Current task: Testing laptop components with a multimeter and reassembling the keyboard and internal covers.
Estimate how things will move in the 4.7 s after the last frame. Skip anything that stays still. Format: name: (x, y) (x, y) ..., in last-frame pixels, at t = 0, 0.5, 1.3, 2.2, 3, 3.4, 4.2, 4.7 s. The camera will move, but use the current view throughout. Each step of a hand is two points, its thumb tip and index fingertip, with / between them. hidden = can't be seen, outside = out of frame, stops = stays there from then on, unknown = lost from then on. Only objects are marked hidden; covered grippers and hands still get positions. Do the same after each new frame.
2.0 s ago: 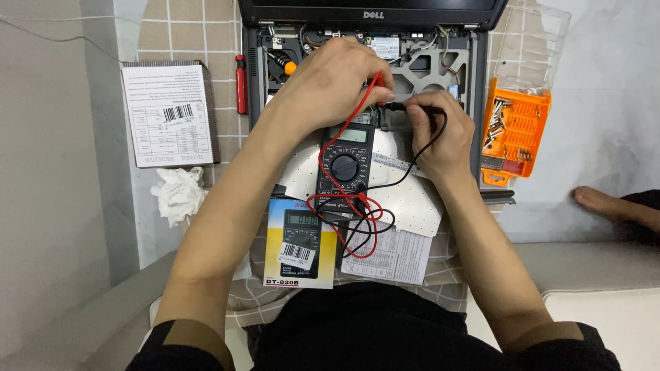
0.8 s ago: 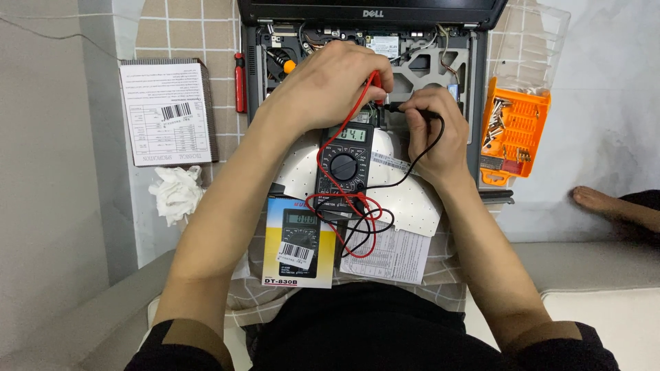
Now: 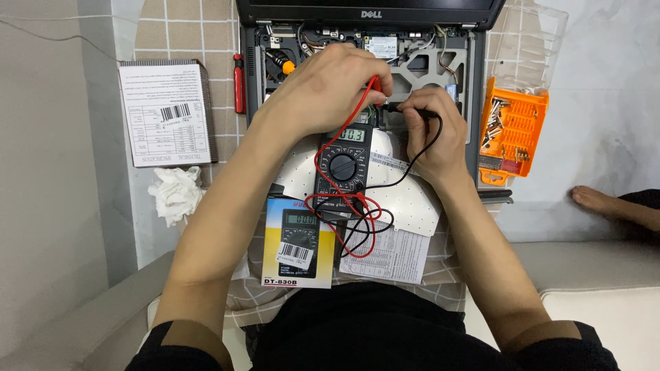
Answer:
red test probe: (376, 86) (376, 90) (376, 89) (367, 93) (365, 106) stops
left hand: (382, 98)/(377, 98) (380, 105)/(375, 102) (382, 106)/(375, 102) (378, 103)/(373, 105) (373, 115)/(374, 109) (376, 117)/(377, 111) (374, 104)/(377, 103) (377, 108)/(379, 104)

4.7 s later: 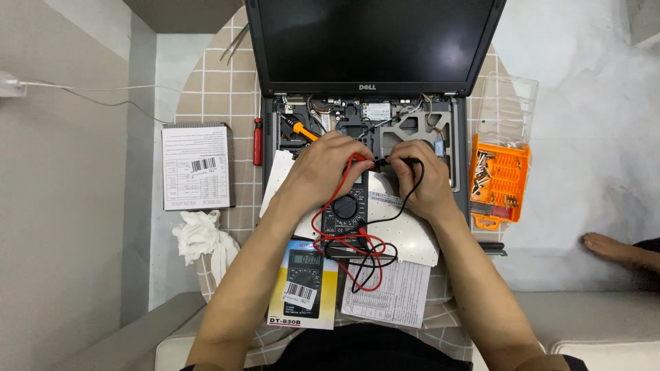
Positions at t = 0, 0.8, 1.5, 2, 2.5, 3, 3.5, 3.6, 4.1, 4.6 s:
black digital multimeter: (344, 208) (344, 208) (348, 215) (343, 217) (339, 215) (183, 179) (181, 166) (183, 166) (188, 150) (190, 146)
red test probe: (360, 159) (349, 170) (336, 210) (308, 215) (300, 210) (126, 192) (133, 185) (135, 182) (140, 168) hidden
black test probe: (385, 162) (363, 189) (352, 218) hidden hidden hidden hidden hidden hidden hidden
silver-backed laptop keyboard: (371, 214) (371, 214) (371, 214) (371, 214) (371, 214) (371, 214) (371, 214) (371, 214) (354, 217) (360, 212)
left hand: (367, 162)/(369, 159) (349, 198)/(369, 195) (336, 250)/(350, 227) (377, 268)/(349, 216) (356, 257)/(347, 216) (217, 219)/(177, 177) (232, 194)/(180, 156) (230, 192)/(182, 156) (236, 171)/(186, 137) (192, 89)/(179, 92)
right hand: (393, 154)/(389, 158) (363, 227)/(358, 220) (368, 241)/(355, 233) (380, 237)/(368, 219) (376, 241)/(366, 228) (432, 216)/(423, 209) (425, 209)/(415, 206) (420, 210)/(411, 207) (409, 210)/(403, 207) (409, 205)/(407, 199)

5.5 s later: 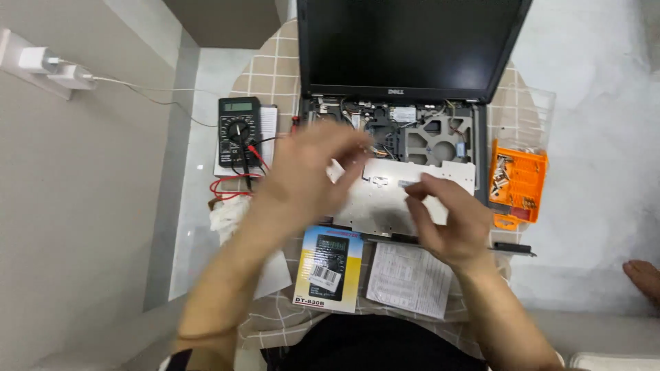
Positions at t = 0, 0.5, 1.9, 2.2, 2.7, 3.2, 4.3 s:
yellow and blue multimeter box: (328, 269) (328, 269) (335, 267) (325, 288) (338, 263) (343, 264) (337, 262)
metal tweezers: hidden (480, 167) (441, 312) (444, 306) (445, 302) (531, 270) hidden
left hand: (359, 160)/(372, 147) (339, 156)/(357, 136) (361, 311)/(341, 253) (282, 253)/(309, 255) (329, 301)/(328, 244) (340, 311)/(341, 247) (331, 208)/(314, 179)
right hand: (405, 196)/(418, 172) (449, 160)/(439, 153) (415, 321)/(419, 294) (421, 313)/(420, 296) (420, 310)/(426, 297) (499, 259)/(519, 255) (491, 210)/(507, 211)

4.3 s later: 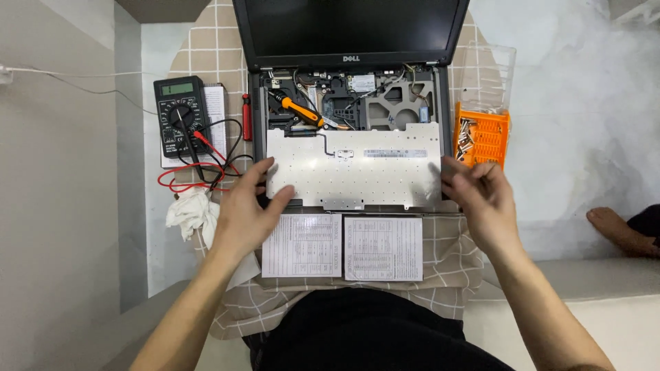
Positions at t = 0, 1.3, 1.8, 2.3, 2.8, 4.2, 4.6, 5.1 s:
white printed box: (384, 248) (384, 248) (384, 248) (384, 248) (384, 248) (384, 248) (384, 248) (391, 233)
long gray hinge cover strip: (392, 212) (402, 213) (436, 224) (440, 232) (422, 228) (204, 186) (344, 178) (353, 158)
metal tweezers: hidden (512, 226) (569, 243) (563, 245) (529, 224) (432, 200) (487, 197) (403, 256)
left hand: (290, 190)/(269, 160) (280, 204)/(280, 185) (318, 272)/(362, 271) (339, 268)/(366, 264) (334, 238)/(344, 227) (305, 204)/(296, 179) (305, 224)/(309, 204) (314, 232)/(322, 219)
right hand: (453, 175)/(469, 175) (482, 222)/(504, 230) (520, 240)/(562, 243) (528, 257)/(551, 248) (531, 238)/(534, 234) (388, 208)/(415, 208) (447, 176)/(474, 188) (378, 265)/(394, 252)

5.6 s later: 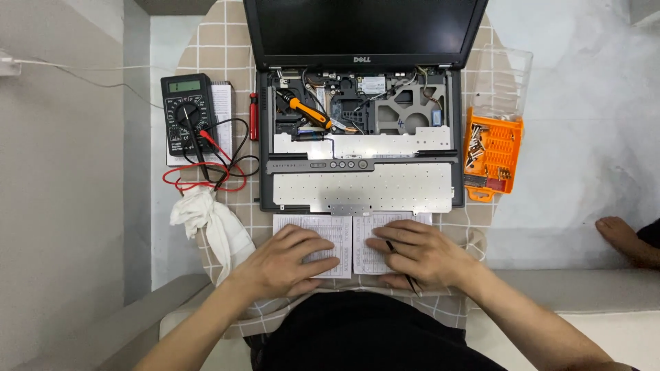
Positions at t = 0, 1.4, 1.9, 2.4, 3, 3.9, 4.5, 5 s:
silver-backed laptop keyboard: (362, 174) (362, 174) (366, 169) (367, 168) stops
long gray hinge cover strip: (362, 163) (362, 163) (365, 155) (366, 156) (367, 148) stops
metal tweezers: (404, 268) (479, 199) hidden hidden hidden hidden hidden hidden
left hand: (324, 279)/(333, 263) (254, 184)/(256, 174) (259, 180)/(269, 171) (260, 180)/(271, 163) (265, 169)/(276, 154) (265, 180)/(274, 159) (268, 172)/(278, 156) (268, 172)/(274, 157)
right hand: (376, 275)/(394, 265) (465, 192)/(479, 196) (468, 185)/(479, 193) (474, 189)/(487, 199) (466, 191)/(484, 202) (475, 181)/(493, 197) (473, 187)/(493, 199) (472, 166)/(482, 178)

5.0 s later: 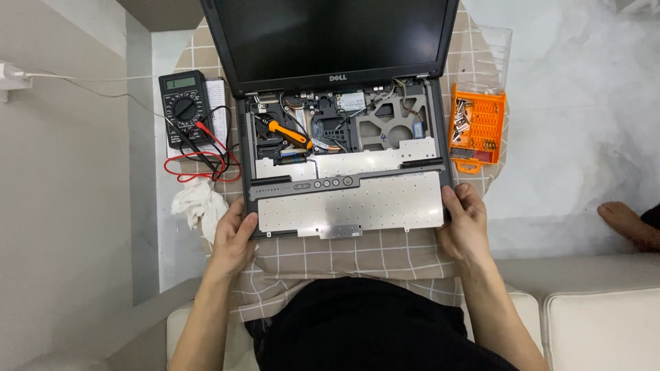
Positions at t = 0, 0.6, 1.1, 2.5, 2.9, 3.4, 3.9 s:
left hand: (253, 208)/(257, 191) (256, 211)/(254, 182) (256, 213)/(255, 183) (260, 211)/(256, 181) (249, 191)/(251, 162) (249, 172)/(253, 161) (248, 174)/(252, 162)
right hand: (447, 184)/(457, 195) (440, 178)/(450, 187) (433, 175)/(448, 188) (440, 173)/(449, 170) (452, 175)/(459, 186) (449, 181)/(458, 190) (446, 180)/(455, 188)

